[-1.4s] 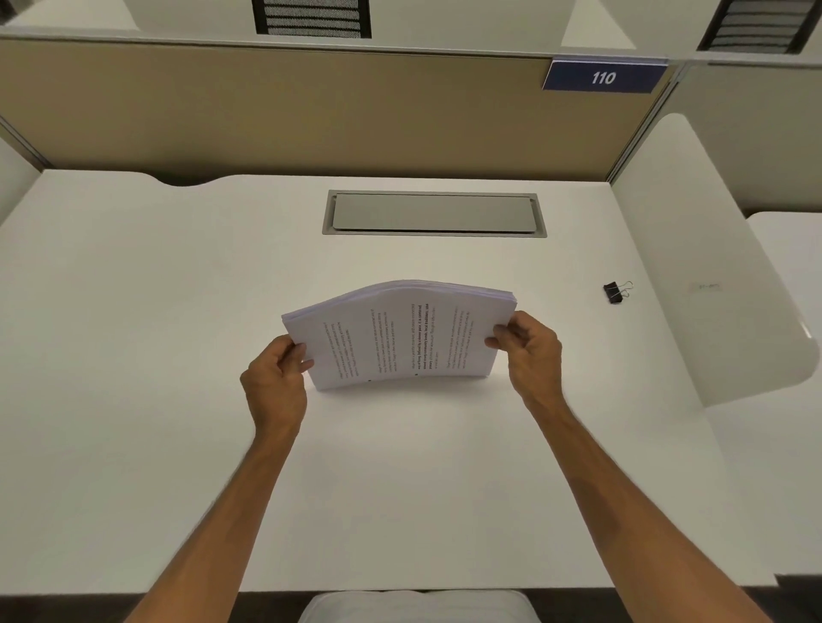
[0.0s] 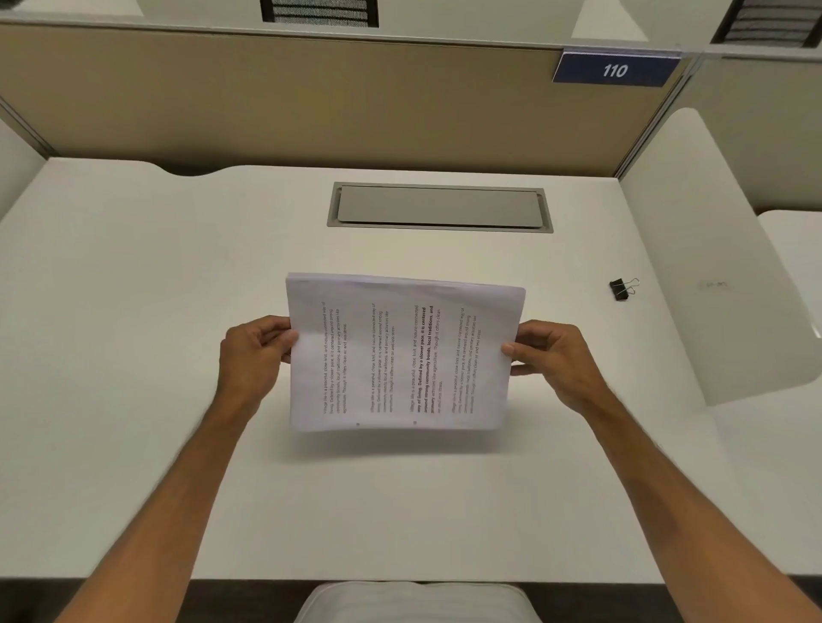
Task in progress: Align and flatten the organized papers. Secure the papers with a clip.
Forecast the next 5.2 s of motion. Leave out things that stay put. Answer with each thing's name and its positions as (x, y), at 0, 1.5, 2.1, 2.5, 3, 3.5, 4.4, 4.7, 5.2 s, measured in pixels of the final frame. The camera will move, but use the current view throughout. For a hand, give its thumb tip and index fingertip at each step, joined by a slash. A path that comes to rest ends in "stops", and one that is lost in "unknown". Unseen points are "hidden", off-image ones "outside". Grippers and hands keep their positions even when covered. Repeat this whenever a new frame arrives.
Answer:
stack of printed white papers: (401, 355) (439, 339) (470, 363) (506, 378) (521, 377) stops
black binder clip: (619, 290) (619, 290) (619, 290) (619, 290) (619, 290) (621, 289) (504, 274) (500, 283) (494, 286)
left hand: (292, 335)/(304, 324) (340, 344)/(336, 342) (389, 315)/(387, 316) (445, 320)/(447, 320) (464, 316)/(462, 316) (465, 315)/(464, 316) (475, 315)/(476, 313) stops
right hand: (508, 347)/(501, 338) (524, 388)/(529, 376) (591, 394)/(579, 393) (622, 359)/(619, 357) (644, 285)/(656, 277) (630, 286)/(630, 286) (518, 274)/(512, 255) (511, 280)/(502, 263) (502, 281)/(494, 265)

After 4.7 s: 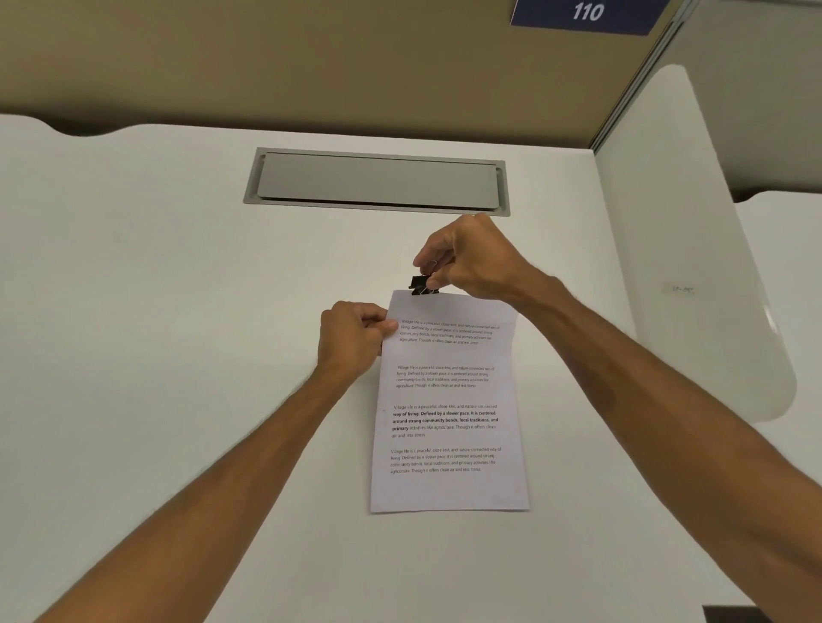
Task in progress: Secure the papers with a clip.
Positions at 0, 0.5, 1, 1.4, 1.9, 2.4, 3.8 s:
stack of printed white papers: (450, 397) (448, 395) (445, 396) (445, 396) (482, 359) (555, 305) (560, 296)
black binder clip: (423, 284) (413, 289) (404, 293) (382, 288) (409, 253) (502, 215) (518, 218)
left hand: (392, 323)/(394, 320) (393, 322)/(394, 318) (390, 322)/(390, 319) (374, 325)/(375, 321) (403, 297)/(409, 301) (487, 311)/(490, 307) (513, 292)/(504, 298)
right hand: (429, 284)/(422, 262) (417, 286)/(409, 265) (406, 301)/(394, 254) (510, 336)/(525, 309) (546, 391)/(540, 378) (614, 325)/(624, 320) (627, 326)/(622, 317)

